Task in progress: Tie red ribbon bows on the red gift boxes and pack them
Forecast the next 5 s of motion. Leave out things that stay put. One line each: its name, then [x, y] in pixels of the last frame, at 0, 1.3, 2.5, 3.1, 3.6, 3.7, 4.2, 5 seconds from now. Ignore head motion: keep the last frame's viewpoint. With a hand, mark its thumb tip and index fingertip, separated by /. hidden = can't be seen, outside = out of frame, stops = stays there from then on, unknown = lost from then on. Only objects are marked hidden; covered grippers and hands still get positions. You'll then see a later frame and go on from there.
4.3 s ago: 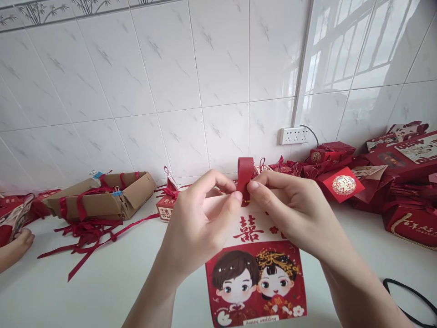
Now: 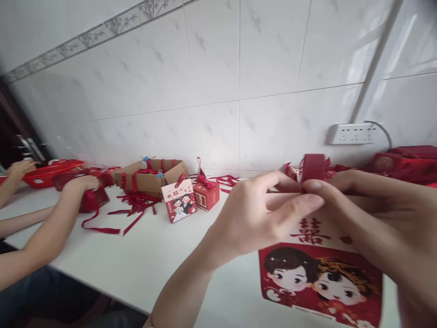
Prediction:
red gift box with big-headed cartoon couple: [318, 258] [310, 253] [297, 245] [293, 247] [283, 251] [288, 252] [288, 250] [285, 245]
left hand: [319, 202]/[303, 207] [291, 189]/[287, 202] [277, 167]/[271, 187] [275, 169]/[270, 183] [278, 171]/[275, 187] [280, 171]/[275, 186] [276, 169]/[272, 183] [269, 165]/[265, 179]
right hand: [307, 187]/[310, 204] [297, 196]/[301, 197] [287, 200]/[283, 197] [286, 201]/[279, 197] [289, 201]/[270, 203] [291, 199]/[270, 204] [286, 199]/[282, 198] [345, 326]/[332, 309]

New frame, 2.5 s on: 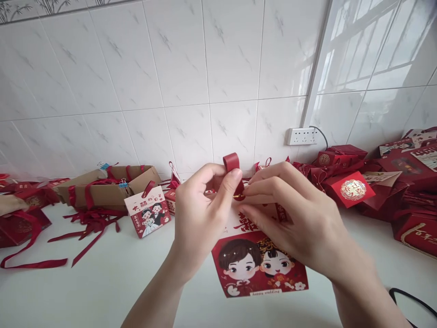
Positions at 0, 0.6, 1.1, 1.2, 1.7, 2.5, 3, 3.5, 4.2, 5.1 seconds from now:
red gift box with big-headed cartoon couple: [258, 244] [255, 247] [247, 253] [252, 253] [251, 251] [249, 247] [237, 251] outside outside outside
left hand: [239, 170]/[235, 190] [236, 172]/[233, 186] [240, 174]/[239, 189] [242, 174]/[239, 189] [238, 172]/[236, 186] [232, 168]/[230, 182] [232, 167]/[230, 184] [280, 211]/[267, 228] [294, 220]/[285, 235] [307, 249]/[295, 259]
right hand: [249, 202]/[246, 199] [248, 202]/[243, 199] [251, 202]/[236, 206] [253, 200]/[235, 207] [248, 200]/[245, 200] [303, 310]/[293, 297] unknown

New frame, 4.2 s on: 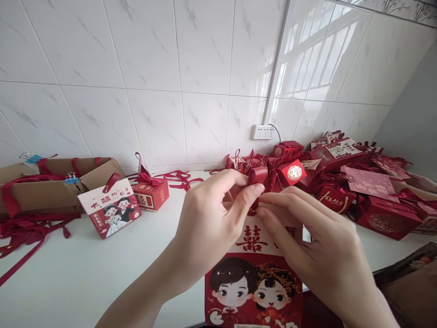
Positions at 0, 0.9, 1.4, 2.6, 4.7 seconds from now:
red gift box with big-headed cartoon couple: [254, 272] [267, 264] [275, 267] [283, 231] hidden
left hand: [258, 183]/[253, 197] [267, 203]/[259, 212] [274, 207]/[269, 214] [279, 208]/[272, 223] outside
right hand: [263, 209]/[254, 204] [271, 207]/[280, 219] [281, 191]/[289, 217] [304, 203]/[301, 192] unknown

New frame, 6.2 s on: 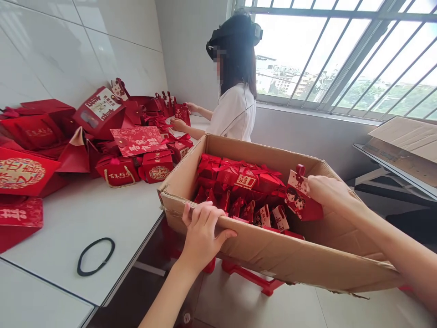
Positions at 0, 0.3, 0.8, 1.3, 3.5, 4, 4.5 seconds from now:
red gift box with big-headed cartoon couple: [302, 196] [265, 158] [132, 187] [236, 177] hidden hidden hidden
left hand: [233, 226]/[224, 216] [234, 234]/[188, 186] [116, 202]/[111, 189] [212, 220]/[205, 202] unknown
right hand: [306, 185]/[308, 191] [314, 152]/[304, 155] [217, 211]/[221, 145] [241, 184]/[253, 165] unknown

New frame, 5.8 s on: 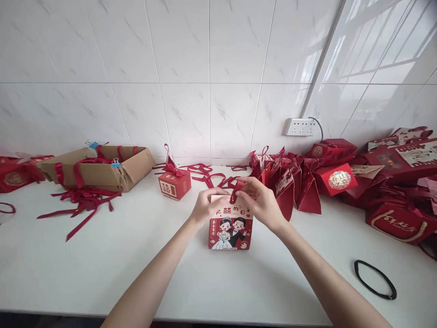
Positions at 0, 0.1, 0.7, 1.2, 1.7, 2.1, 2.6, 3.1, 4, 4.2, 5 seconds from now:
red gift box with white-gowned bride and groom: [231, 224] [233, 227] [233, 230] [233, 229] [233, 230] [234, 230] [236, 232] [236, 232] [238, 234] stops
left hand: [230, 200]/[229, 197] [233, 201]/[232, 203] [232, 207]/[230, 217] [232, 208]/[224, 216] [229, 208]/[225, 215] [235, 211]/[227, 214] [234, 211]/[230, 215] [235, 212]/[233, 214] [237, 211]/[235, 212] [236, 209]/[236, 213] [236, 212]/[235, 217]
right hand: [238, 194]/[236, 185] [240, 195]/[242, 189] [243, 209]/[233, 206] [241, 211]/[234, 207] [239, 208]/[240, 212] [240, 206]/[248, 198] [241, 206]/[240, 209] [240, 208]/[240, 195] [241, 211]/[240, 198] [242, 210]/[241, 198] [243, 208]/[248, 200]

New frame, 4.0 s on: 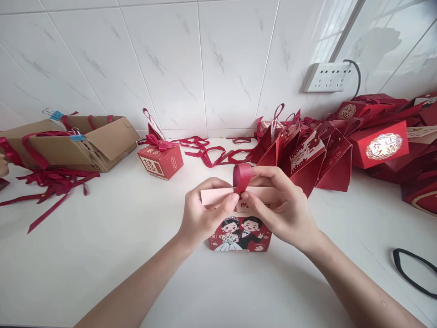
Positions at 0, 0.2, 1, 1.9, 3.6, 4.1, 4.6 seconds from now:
red gift box with white-gowned bride and groom: [240, 224] [240, 224] [240, 225] [242, 227] [232, 210] [248, 181] [247, 189]
left hand: [239, 194]/[236, 195] [237, 192]/[236, 197] [237, 196]/[235, 203] [243, 198]/[237, 205] [192, 156]/[213, 171] [216, 170]/[226, 174] [198, 167]/[230, 168]
right hand: [245, 194]/[244, 175] [246, 192]/[245, 176] [249, 191]/[255, 179] [275, 173]/[285, 161] [242, 182]/[237, 190] [241, 185]/[233, 196] [266, 164]/[259, 183]

